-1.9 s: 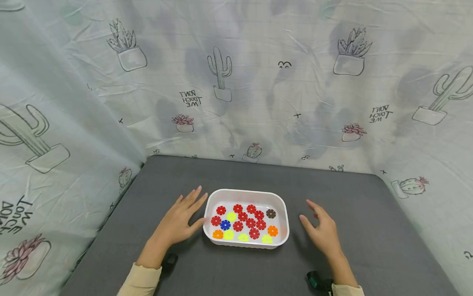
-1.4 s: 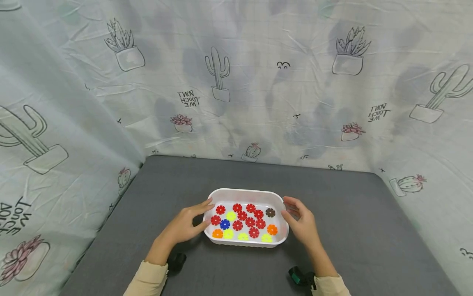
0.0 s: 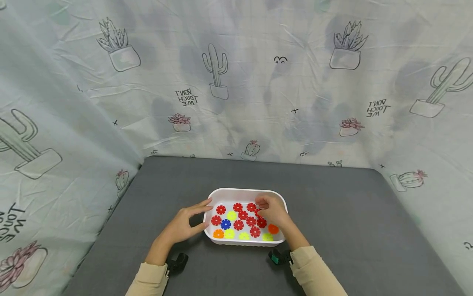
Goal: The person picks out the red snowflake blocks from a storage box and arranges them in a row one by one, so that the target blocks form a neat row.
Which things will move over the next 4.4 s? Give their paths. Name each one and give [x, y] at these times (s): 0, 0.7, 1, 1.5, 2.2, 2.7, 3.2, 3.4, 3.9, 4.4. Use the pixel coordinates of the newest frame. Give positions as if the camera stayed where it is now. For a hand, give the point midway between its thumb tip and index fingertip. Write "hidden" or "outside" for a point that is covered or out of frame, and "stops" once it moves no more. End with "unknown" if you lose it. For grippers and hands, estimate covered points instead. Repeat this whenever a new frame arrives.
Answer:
red snowflake block: [259, 214] [258, 211] [258, 210] [258, 210] [260, 207] [264, 200] [285, 189] [293, 187] stops
right hand: [254, 208] [255, 212] [255, 213] [257, 212] [254, 208] [263, 201] [285, 190] [293, 188] stops

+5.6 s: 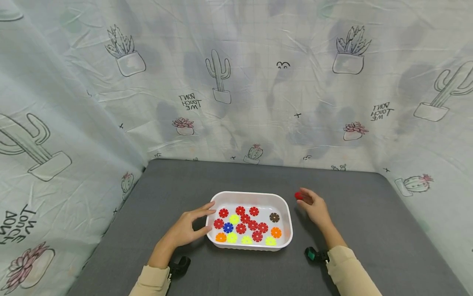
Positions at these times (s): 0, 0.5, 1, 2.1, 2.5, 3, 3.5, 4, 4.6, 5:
red snowflake block: [263, 228] [263, 228] [263, 228] [263, 228] [263, 228] [263, 227] [262, 223] [263, 221] [264, 215] [271, 209]
right hand: [298, 196] [287, 198] [268, 201] [259, 226] [259, 231] [259, 232] [258, 229] [257, 227] [259, 219] [268, 211]

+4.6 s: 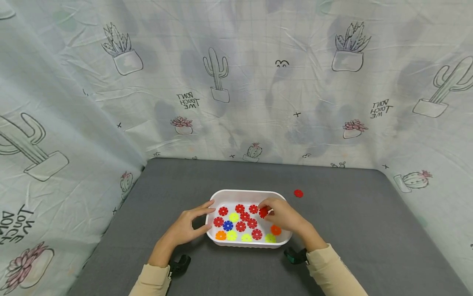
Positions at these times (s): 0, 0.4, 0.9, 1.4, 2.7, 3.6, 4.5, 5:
red snowflake block: [264, 212] [271, 206] [292, 195] [307, 195] stops
right hand: [259, 216] [268, 208] [290, 197] [305, 196] [308, 192] [309, 192] [284, 199] [259, 205]

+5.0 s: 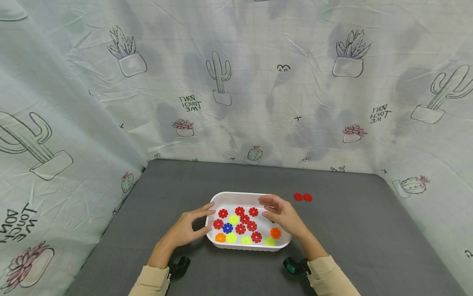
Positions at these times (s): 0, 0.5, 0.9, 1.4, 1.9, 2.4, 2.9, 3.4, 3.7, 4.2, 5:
red snowflake block: [256, 237] [256, 237] [256, 237] [256, 237] [257, 237] [258, 235] [258, 233] [259, 234] [259, 233] [259, 235] [260, 228]
right hand: [259, 208] [251, 224] [252, 233] [254, 238] [253, 242] [253, 242] [253, 239] [253, 240] [253, 240] [254, 240] [257, 230]

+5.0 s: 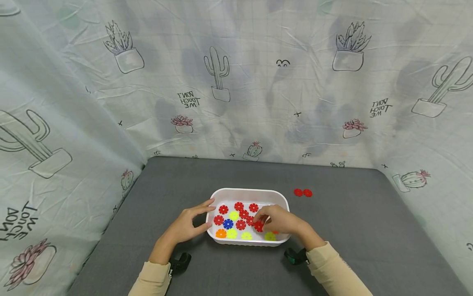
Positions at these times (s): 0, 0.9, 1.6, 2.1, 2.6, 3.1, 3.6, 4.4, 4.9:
red snowflake block: [259, 226] [281, 202] [313, 193] [319, 195] stops
right hand: [256, 229] [282, 202] [313, 192] [319, 194] [320, 193] [321, 192] [320, 191] [288, 192] [263, 197]

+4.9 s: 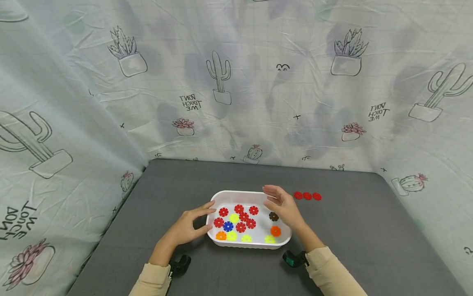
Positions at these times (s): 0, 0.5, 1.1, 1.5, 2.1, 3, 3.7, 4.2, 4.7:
red snowflake block: [251, 223] [251, 223] [251, 223] [251, 223] [251, 223] [249, 219] [260, 206] [279, 198] [299, 196]
right hand: [263, 196] [249, 211] [248, 223] [248, 225] [247, 227] [245, 223] [258, 208] [278, 199] [301, 198]

